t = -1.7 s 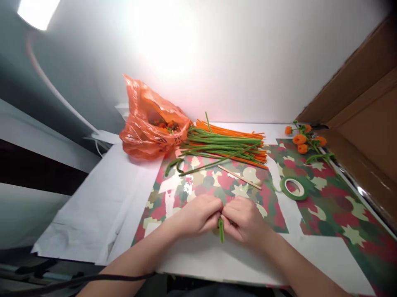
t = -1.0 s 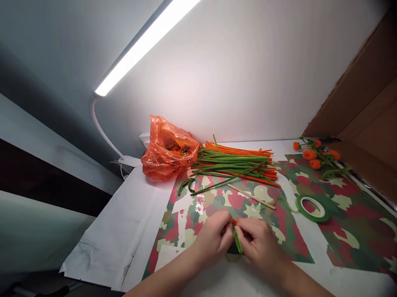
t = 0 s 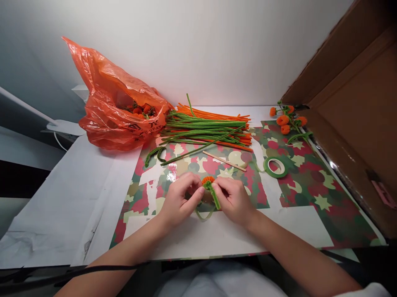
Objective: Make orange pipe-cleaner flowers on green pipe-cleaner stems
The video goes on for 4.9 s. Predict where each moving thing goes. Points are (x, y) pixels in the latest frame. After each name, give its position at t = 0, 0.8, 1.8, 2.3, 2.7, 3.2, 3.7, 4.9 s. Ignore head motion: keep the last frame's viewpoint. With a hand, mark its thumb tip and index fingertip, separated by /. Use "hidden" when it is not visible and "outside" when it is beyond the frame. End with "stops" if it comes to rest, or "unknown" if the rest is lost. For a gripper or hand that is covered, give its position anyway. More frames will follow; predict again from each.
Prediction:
orange pipe-cleaner flower with short green stem: (210, 187) (207, 198) (205, 193) (206, 195) (206, 191) (204, 190) (205, 191) (201, 196)
left hand: (203, 186)/(200, 194) (202, 191)/(202, 199) (201, 191)/(198, 199) (202, 193)/(198, 204) (202, 190)/(202, 185) (203, 190)/(208, 185) (203, 187)/(207, 186) (201, 195)/(203, 195)
right hand: (214, 185)/(220, 199) (210, 192)/(214, 198) (212, 192)/(218, 203) (212, 196)/(221, 207) (213, 191)/(217, 202) (213, 191)/(217, 199) (212, 191)/(215, 200) (207, 196)/(214, 203)

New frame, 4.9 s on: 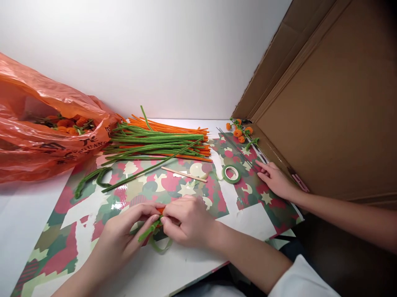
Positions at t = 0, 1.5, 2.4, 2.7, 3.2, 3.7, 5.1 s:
orange pipe-cleaner flower with short green stem: (157, 222) (155, 209) (157, 211) (159, 208) (164, 213) (163, 228) (162, 223)
left hand: (157, 221)/(160, 221) (154, 208)/(154, 209) (160, 209)/(153, 210) (159, 210)/(152, 213) (156, 217)/(155, 221) (161, 218)/(169, 216) (159, 228)/(167, 217)
right hand: (166, 220)/(173, 226) (164, 210)/(168, 215) (168, 207)/(164, 207) (166, 211)/(169, 216) (169, 210)/(171, 220) (167, 222)/(172, 233) (166, 218)/(171, 227)

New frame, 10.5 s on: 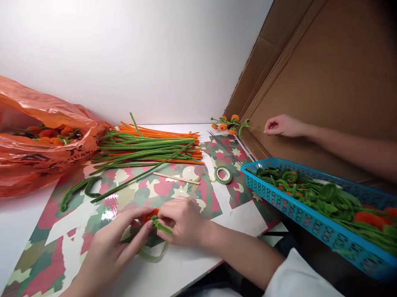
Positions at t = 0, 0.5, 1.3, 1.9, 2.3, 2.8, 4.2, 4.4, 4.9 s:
orange pipe-cleaner flower with short green stem: (156, 221) (156, 221) (165, 201) (158, 218) (159, 220) (157, 218) (155, 219) stops
left hand: (151, 227)/(151, 215) (150, 227)/(152, 214) (146, 217)/(147, 214) (154, 223)/(161, 211) (156, 225)/(161, 217) (151, 226)/(157, 209) (153, 227)/(157, 212) stops
right hand: (160, 225)/(170, 228) (157, 225)/(167, 227) (165, 206)/(169, 213) (160, 210)/(159, 203) (233, 161)/(235, 165) (162, 216)/(173, 223) (159, 223)/(170, 227) (158, 224)/(169, 228) (156, 226)/(168, 228)

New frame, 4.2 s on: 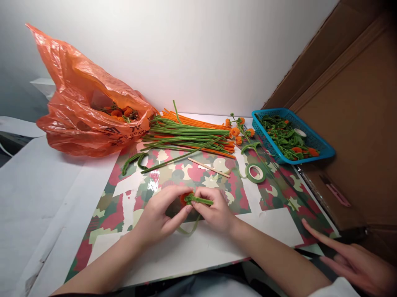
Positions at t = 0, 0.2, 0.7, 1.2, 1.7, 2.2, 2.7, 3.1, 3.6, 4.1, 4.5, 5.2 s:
orange pipe-cleaner flower with short green stem: (191, 198) (189, 200) (191, 200) (191, 198) (192, 197) (192, 197) (191, 195) (191, 193) (187, 190) (194, 188) (196, 167) (198, 178)
left hand: (189, 204)/(193, 193) (188, 204)/(194, 194) (187, 204)/(194, 195) (189, 203)/(194, 195) (189, 202)/(193, 190) (184, 194)/(185, 195) (185, 196)/(185, 201) (186, 193)/(184, 201) (183, 193)/(177, 203) (189, 189)/(183, 197) (195, 167)/(190, 175) (197, 176)/(195, 175)
right hand: (194, 203)/(203, 209) (193, 203)/(202, 209) (191, 204)/(201, 209) (194, 203)/(201, 209) (195, 199)/(201, 207) (195, 197)/(202, 207) (194, 196)/(200, 206) (194, 195)/(199, 203) (189, 199)/(197, 203) (194, 191)/(200, 198) (197, 177)/(201, 182) (203, 180)/(207, 189)

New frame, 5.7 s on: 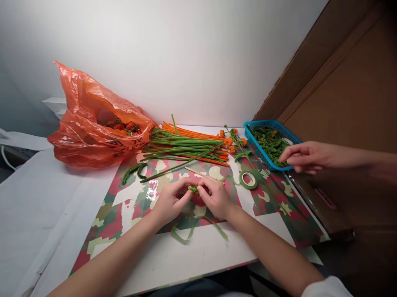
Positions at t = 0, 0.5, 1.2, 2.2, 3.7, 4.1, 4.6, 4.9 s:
left hand: (190, 191)/(197, 187) (193, 198)/(195, 197) (192, 189)/(194, 181) (193, 191)/(192, 191) (188, 192)/(188, 195) (192, 190)/(193, 181) stops
right hand: (200, 186)/(201, 194) (201, 187)/(203, 195) (201, 184)/(204, 191) (196, 188)/(199, 194) (197, 189)/(201, 198) (198, 187)/(199, 196) (198, 188)/(201, 198) (202, 184)/(199, 184)

